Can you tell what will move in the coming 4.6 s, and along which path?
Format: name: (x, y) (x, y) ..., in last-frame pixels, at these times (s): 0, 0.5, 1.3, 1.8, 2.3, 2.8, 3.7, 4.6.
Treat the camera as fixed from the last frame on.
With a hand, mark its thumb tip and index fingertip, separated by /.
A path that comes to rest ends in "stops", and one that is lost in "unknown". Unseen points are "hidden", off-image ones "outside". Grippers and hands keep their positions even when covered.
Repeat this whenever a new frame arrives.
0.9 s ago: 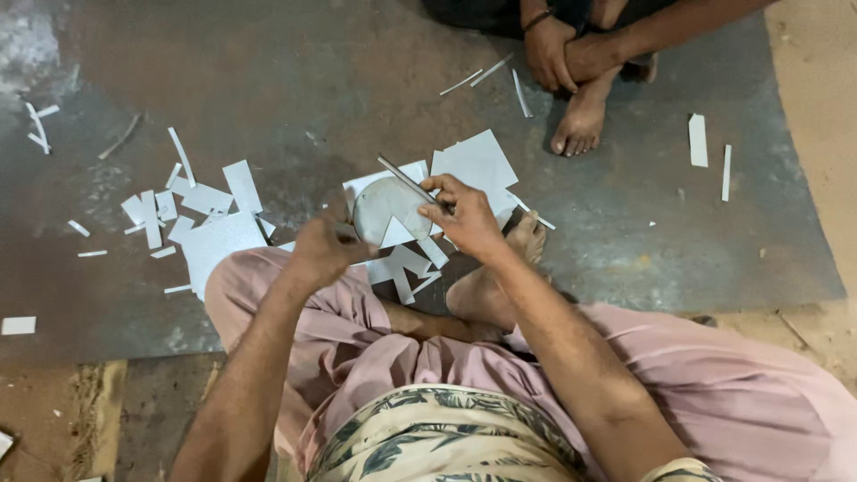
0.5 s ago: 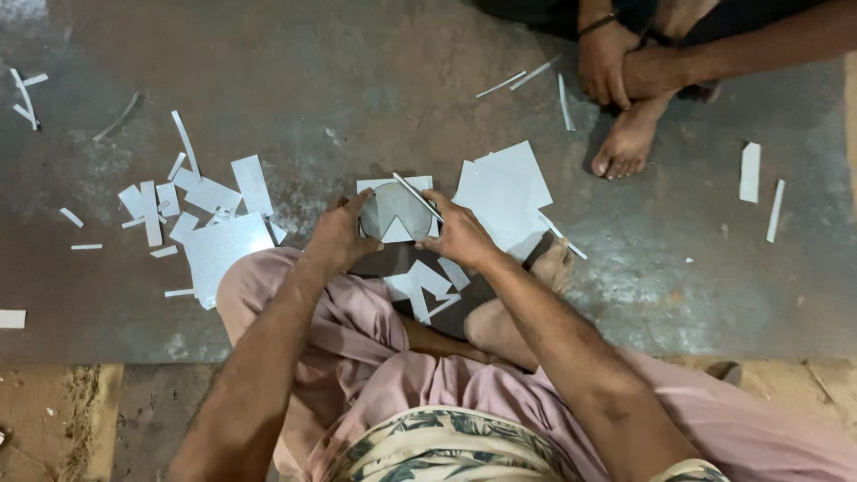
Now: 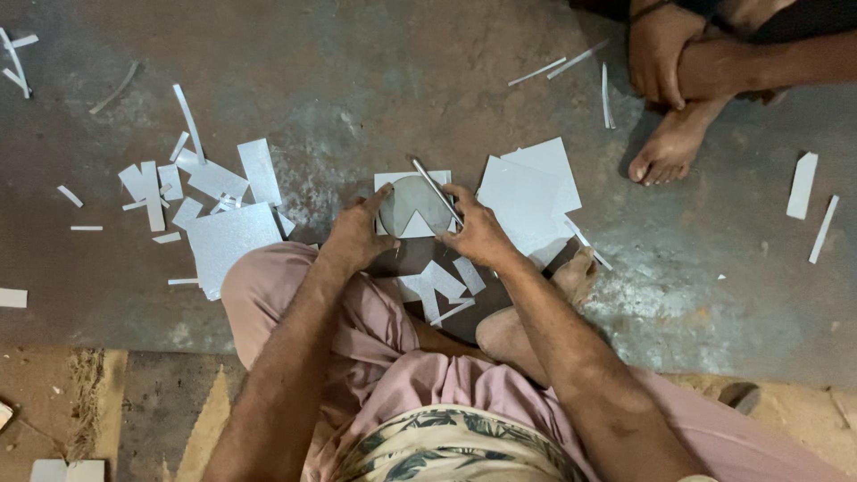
thin metal scribing tool: (437, 190) (437, 190) (435, 194) (435, 193) (429, 189) (422, 184) (367, 188) (496, 250)
left hand: (394, 248)/(385, 183) (395, 243)/(383, 188) (393, 244)/(385, 192) (403, 240)/(405, 202) (431, 243)/(430, 206) (454, 242)/(449, 215) (448, 250)/(443, 224) (433, 238)/(432, 210)
right hand: (438, 238)/(447, 185) (437, 239)/(447, 187) (442, 241)/(445, 190) (446, 240)/(445, 191) (480, 173)/(498, 185) (399, 219)/(392, 214) (377, 216)/(373, 215) (464, 238)/(466, 230)

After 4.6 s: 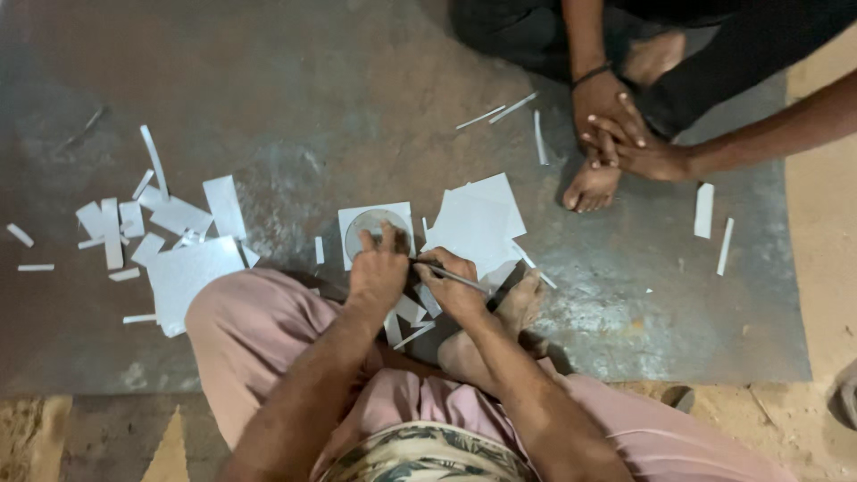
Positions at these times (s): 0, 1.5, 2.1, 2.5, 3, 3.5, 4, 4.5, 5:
thin metal scribing tool: (451, 276) (410, 324) (444, 324) (392, 310) (371, 345) (452, 222) (344, 230) (408, 192) (445, 305)
left hand: (394, 267)/(392, 241) (364, 247)/(401, 235) (365, 247)/(400, 237) (376, 242)/(398, 237) (374, 240)/(398, 236) (407, 280)/(409, 252) (406, 275)/(402, 255) (397, 279)/(397, 241) (396, 271)/(398, 234)
right hand: (421, 266)/(423, 258) (378, 296)/(386, 296) (410, 299)/(416, 306) (370, 287)/(375, 285) (361, 326)/(355, 319) (401, 229)/(399, 216) (352, 261)/(351, 255) (371, 211)/(373, 209) (414, 280)/(418, 271)

